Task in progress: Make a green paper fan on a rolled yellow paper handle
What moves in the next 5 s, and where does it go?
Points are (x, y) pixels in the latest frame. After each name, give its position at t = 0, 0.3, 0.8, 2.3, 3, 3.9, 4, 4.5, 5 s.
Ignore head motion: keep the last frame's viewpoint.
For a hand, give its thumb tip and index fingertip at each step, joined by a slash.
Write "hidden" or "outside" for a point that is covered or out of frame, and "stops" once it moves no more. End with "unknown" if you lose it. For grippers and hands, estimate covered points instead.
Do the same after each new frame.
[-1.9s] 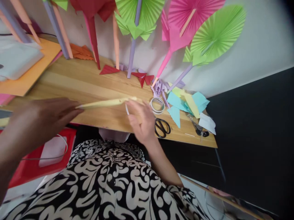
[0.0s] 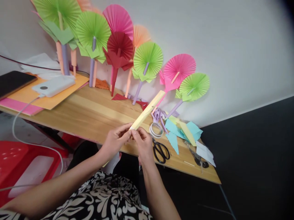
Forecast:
rolled yellow paper tube: (132, 129) (128, 128) (120, 124) (122, 126) (123, 126) (122, 124) (123, 124) (123, 125) (126, 128)
left hand: (134, 132)/(137, 127) (131, 128)/(133, 125) (123, 125)/(123, 124) (122, 128)/(124, 127) (123, 129)/(125, 127) (122, 127)/(122, 125) (123, 127)/(123, 126) (123, 129)/(125, 126) (126, 131)/(129, 127)
right hand: (132, 130)/(129, 131) (132, 129)/(127, 128) (129, 134)/(126, 141) (128, 133)/(126, 141) (128, 133)/(124, 140) (127, 134)/(124, 139) (128, 134)/(125, 138) (130, 131)/(126, 136) (134, 135)/(129, 134)

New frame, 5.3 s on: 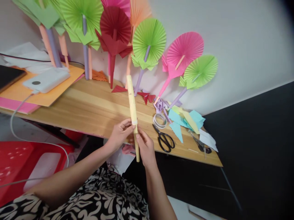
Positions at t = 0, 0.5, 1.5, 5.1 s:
rolled yellow paper tube: (135, 124) (136, 123) (132, 126) (141, 128)
left hand: (138, 127)/(138, 121) (136, 121)/(136, 119) (134, 123)/(133, 122) unknown
right hand: (137, 133)/(134, 127) (140, 135)/(136, 133) (140, 130)/(136, 127) (147, 140)/(146, 133)

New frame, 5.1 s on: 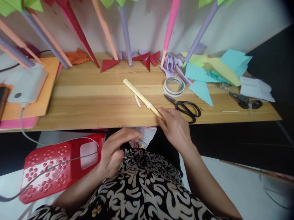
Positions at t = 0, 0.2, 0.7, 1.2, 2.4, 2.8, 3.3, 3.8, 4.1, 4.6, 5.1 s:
rolled yellow paper tube: (149, 106) (151, 101) (164, 97) (155, 90) (137, 80) (134, 80) (137, 79) (139, 77) (138, 79) stops
white strip of tape backing: (138, 101) (138, 101) (141, 108) (142, 124) stops
right hand: (160, 117)/(157, 109) (163, 113)/(158, 106) (173, 108)/(169, 103) (164, 103)/(159, 98) (147, 82)/(143, 84) (145, 88)/(150, 98) (138, 70)/(138, 85) (142, 82)/(137, 86) (144, 77)/(138, 81) (142, 82)/(138, 85) (142, 80)/(138, 90)

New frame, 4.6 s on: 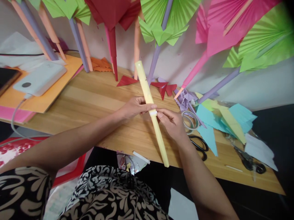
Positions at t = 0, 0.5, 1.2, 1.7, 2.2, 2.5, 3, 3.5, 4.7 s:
rolled yellow paper tube: (153, 112) (154, 113) (156, 110) (155, 111) (158, 119) (158, 122) (157, 124) (154, 110) (153, 112)
left hand: (160, 108)/(150, 110) (158, 108)/(152, 109) (158, 106)/(156, 107) (157, 107)/(153, 109) (160, 114)/(158, 117) (160, 117)/(158, 120) (161, 118)/(153, 120) (157, 102)/(149, 107) (158, 105)/(152, 110)
right hand: (157, 113)/(150, 113) (157, 113)/(149, 118) (154, 117)/(152, 115) (157, 114)/(153, 116) (171, 103)/(161, 110) (175, 111)/(168, 100) (177, 109)/(165, 98) (154, 117)/(156, 96) (159, 112)/(154, 111)

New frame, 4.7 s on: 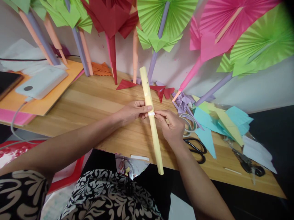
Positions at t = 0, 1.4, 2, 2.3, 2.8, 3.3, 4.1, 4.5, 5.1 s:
left hand: (156, 108)/(150, 113) (157, 109)/(151, 114) (157, 110)/(154, 112) (156, 111)/(155, 112) (156, 109)/(148, 111) (157, 109)/(153, 112) (156, 107)/(151, 112) (158, 112)/(153, 118) (154, 104)/(150, 110)
right hand: (157, 114)/(152, 113) (158, 115)/(153, 114) (156, 114)/(158, 101) (157, 114)/(156, 100) (155, 115)/(153, 101) (158, 113)/(154, 99) (155, 114)/(154, 100) (154, 116)/(150, 103) (163, 109)/(157, 100)

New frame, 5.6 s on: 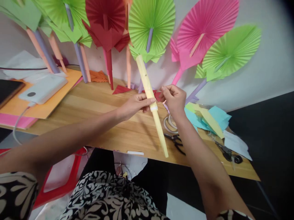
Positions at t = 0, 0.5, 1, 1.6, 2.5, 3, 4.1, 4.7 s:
rolled yellow paper tube: (153, 106) (146, 109) (144, 109) (140, 110) (141, 109) (142, 105) (146, 104) (145, 106)
left hand: (155, 100)/(150, 106) (148, 103)/(144, 109) (146, 102)/(141, 109) (146, 100)/(140, 109) (146, 99)/(140, 107) (144, 97)/(140, 104) (143, 105)/(142, 105) (143, 107)/(142, 106)
right hand: (161, 87)/(160, 94) (153, 103)/(149, 106) (153, 104)/(151, 99) (145, 109)/(143, 108) (146, 108)/(145, 104) (142, 110)/(139, 106) (145, 110)/(142, 101) (144, 111)/(142, 102)

